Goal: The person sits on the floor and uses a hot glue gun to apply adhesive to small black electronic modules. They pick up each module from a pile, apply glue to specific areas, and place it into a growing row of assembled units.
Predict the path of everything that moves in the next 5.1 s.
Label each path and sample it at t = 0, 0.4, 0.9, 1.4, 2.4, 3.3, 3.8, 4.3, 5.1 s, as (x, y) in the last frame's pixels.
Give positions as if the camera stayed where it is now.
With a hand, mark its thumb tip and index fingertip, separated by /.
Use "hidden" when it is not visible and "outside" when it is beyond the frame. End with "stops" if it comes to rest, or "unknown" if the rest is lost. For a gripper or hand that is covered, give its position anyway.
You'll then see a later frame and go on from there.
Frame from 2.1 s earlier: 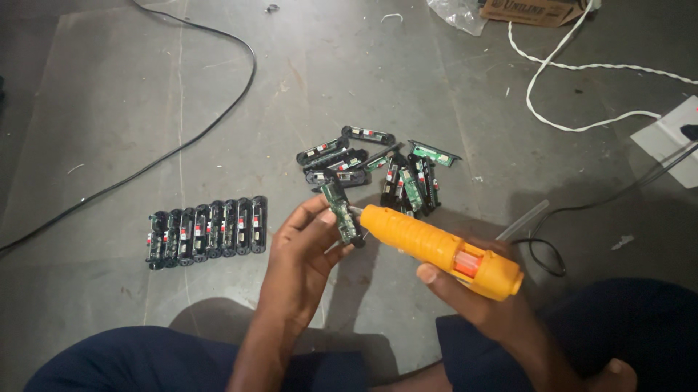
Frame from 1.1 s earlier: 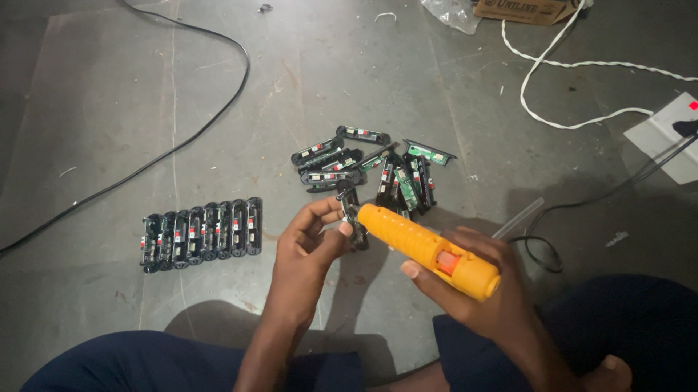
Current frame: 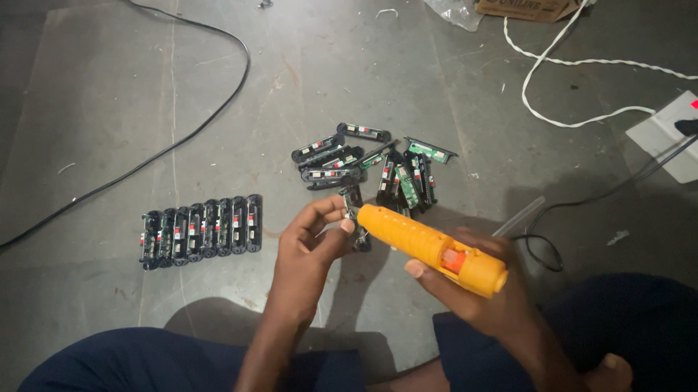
yellow hot glue gun: (433, 248) (433, 245) (441, 266) (450, 236) (423, 253) (421, 255) (422, 255) (422, 254) (463, 241)
black module with green circuit board: (354, 217) (353, 214) (288, 195) (318, 201) (336, 202) (325, 198) (333, 198) (319, 197) (294, 194)
left hand: (348, 223)/(346, 201) (346, 222)/(343, 201) (288, 207)/(274, 195) (317, 212)/(305, 189) (343, 218)/(328, 189) (330, 211)/(314, 184) (338, 217)/(323, 187) (323, 209)/(305, 183) (294, 209)/(280, 193)
right hand: (413, 279)/(422, 267) (411, 273)/(422, 258) (423, 306)/(417, 289) (435, 259)/(435, 240) (405, 278)/(426, 261) (406, 280)/(423, 264) (408, 280)/(431, 270) (408, 278)/(434, 262) (451, 266)/(464, 253)

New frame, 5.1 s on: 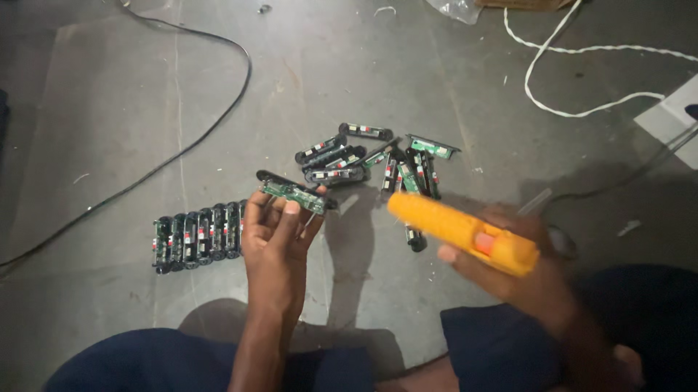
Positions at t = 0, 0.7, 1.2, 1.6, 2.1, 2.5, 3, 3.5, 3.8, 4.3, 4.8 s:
yellow hot glue gun: (464, 233) (478, 212) (462, 219) (458, 217) (461, 209) (484, 190) (474, 197) (476, 195) (470, 200) (448, 216) (436, 228)
black module with green circuit board: (296, 193) (87, 189) (138, 246) (153, 248) stops
black module with green circuit board: (335, 174) (335, 174) (335, 174) (335, 174) (335, 174) (335, 174) (332, 170) (323, 201) (337, 191) (347, 187) (357, 179)
left hand: (294, 207)/(281, 191) (94, 209)/(64, 179) (139, 246)/(142, 240) (140, 254)/(147, 239) (112, 225)/(111, 218) (313, 214)/(308, 189) (329, 185)/(319, 171) (331, 206)/(316, 185) (348, 212)/(343, 186) (348, 202)/(343, 179) (350, 200)/(349, 177)
right hand: (452, 258)/(465, 245) (452, 229)/(481, 226) (448, 239)/(470, 228) (444, 242)/(470, 229) (442, 231)/(464, 219) (460, 206)/(479, 195) (452, 210)/(460, 187) (452, 213)/(460, 208) (454, 214)/(447, 208) (430, 240)/(430, 229) (419, 247)/(423, 226)

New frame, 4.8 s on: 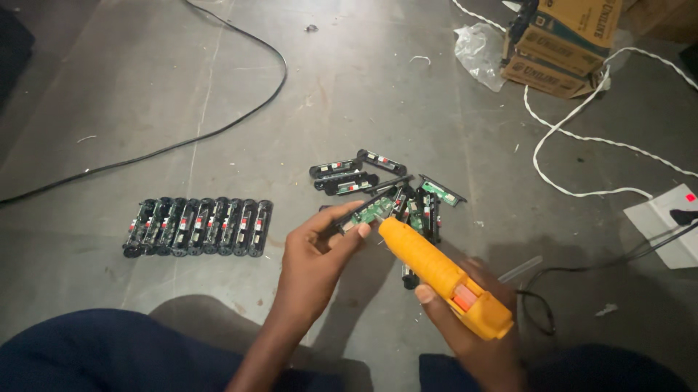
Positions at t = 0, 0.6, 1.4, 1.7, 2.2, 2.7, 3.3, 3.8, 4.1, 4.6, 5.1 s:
yellow hot glue gun: (445, 277) (439, 277) (440, 278) (440, 278) (447, 275) (440, 278) (446, 277) (449, 275) (451, 273) (454, 273) (459, 269)
right hand: (425, 292)/(433, 272) (417, 289)/(427, 279) (419, 290)/(432, 283) (418, 291)/(431, 285) (426, 289)/(438, 280) (418, 291)/(424, 277) (421, 290)/(430, 279) (425, 287)/(438, 281) (427, 286)/(440, 277) (431, 285)/(441, 274) (437, 281)/(445, 268)

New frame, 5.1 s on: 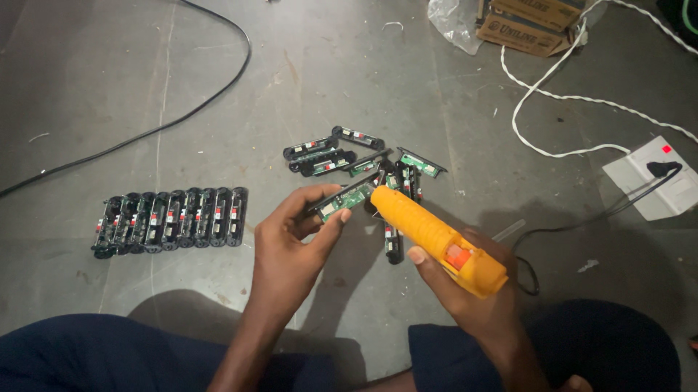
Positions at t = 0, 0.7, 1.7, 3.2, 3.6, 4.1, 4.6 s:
yellow hot glue gun: (438, 240) (438, 238) (438, 239) (526, 209) (500, 210) (458, 228) (434, 236)
black module with green circuit board: (345, 197) (345, 196) (346, 196) (321, 184) (324, 180) (332, 184) (337, 200)
left hand: (345, 215)/(339, 189) (344, 215)/(338, 190) (344, 216)/(336, 190) (320, 203)/(310, 182) (321, 201)/(312, 178) (328, 206)/(317, 180) (339, 213)/(330, 178)
right hand: (417, 253)/(424, 240) (417, 255)/(429, 250) (415, 254)/(426, 247) (531, 219)/(496, 227) (547, 219)/(470, 243) (456, 237)/(434, 239) (430, 245)/(413, 247)

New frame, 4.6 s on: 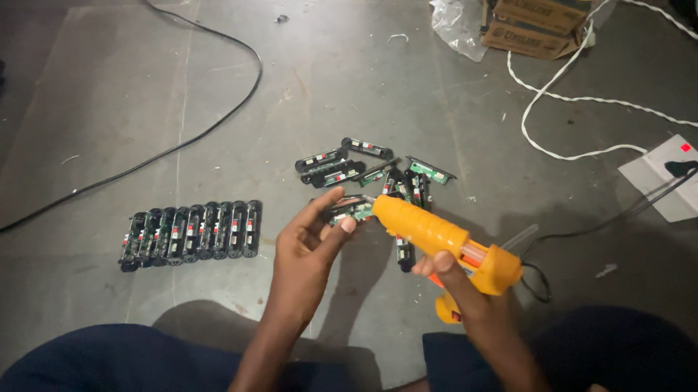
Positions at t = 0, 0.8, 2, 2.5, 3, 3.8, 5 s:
yellow hot glue gun: (445, 244) (454, 248) (435, 255) (432, 254) (433, 260) (433, 262) (448, 253)
black module with green circuit board: (349, 211) (359, 192) (369, 207) (371, 209) (369, 203) (370, 204) (369, 198)
left hand: (351, 224)/(342, 191) (326, 211)/(334, 191) (340, 218)/(341, 205) (340, 219)/(341, 205) (339, 217)/(337, 204) stops
right hand: (441, 252)/(425, 255) (450, 261)/(431, 262) (421, 293)/(415, 273) (417, 280)/(428, 266) (417, 280)/(427, 265) (417, 281)/(426, 266) (441, 271)/(438, 273)

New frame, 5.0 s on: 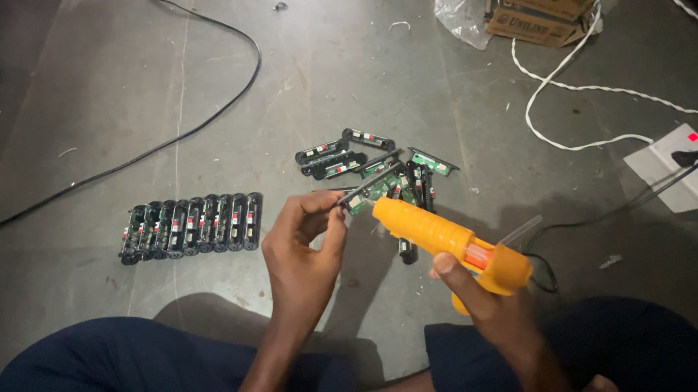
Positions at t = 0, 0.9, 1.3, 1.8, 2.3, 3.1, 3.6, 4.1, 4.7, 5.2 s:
yellow hot glue gun: (450, 244) (441, 243) (442, 246) (438, 252) (437, 254) (441, 249) (511, 221) (452, 243) stops
left hand: (339, 211)/(334, 197) (343, 215)/(338, 203) (340, 213)/(334, 200) (337, 213)/(331, 200) (338, 214)/(332, 200) (338, 210)/(332, 199) (324, 205)/(319, 193) (331, 208)/(326, 198) stops
right hand: (443, 262)/(440, 264) (426, 268)/(433, 257) (426, 266)/(436, 255) (421, 271)/(434, 264) (418, 272)/(432, 265) (423, 268)/(434, 256) (516, 234)/(485, 244) (443, 265)/(442, 265) (437, 274)/(441, 254) (436, 279)/(432, 259)

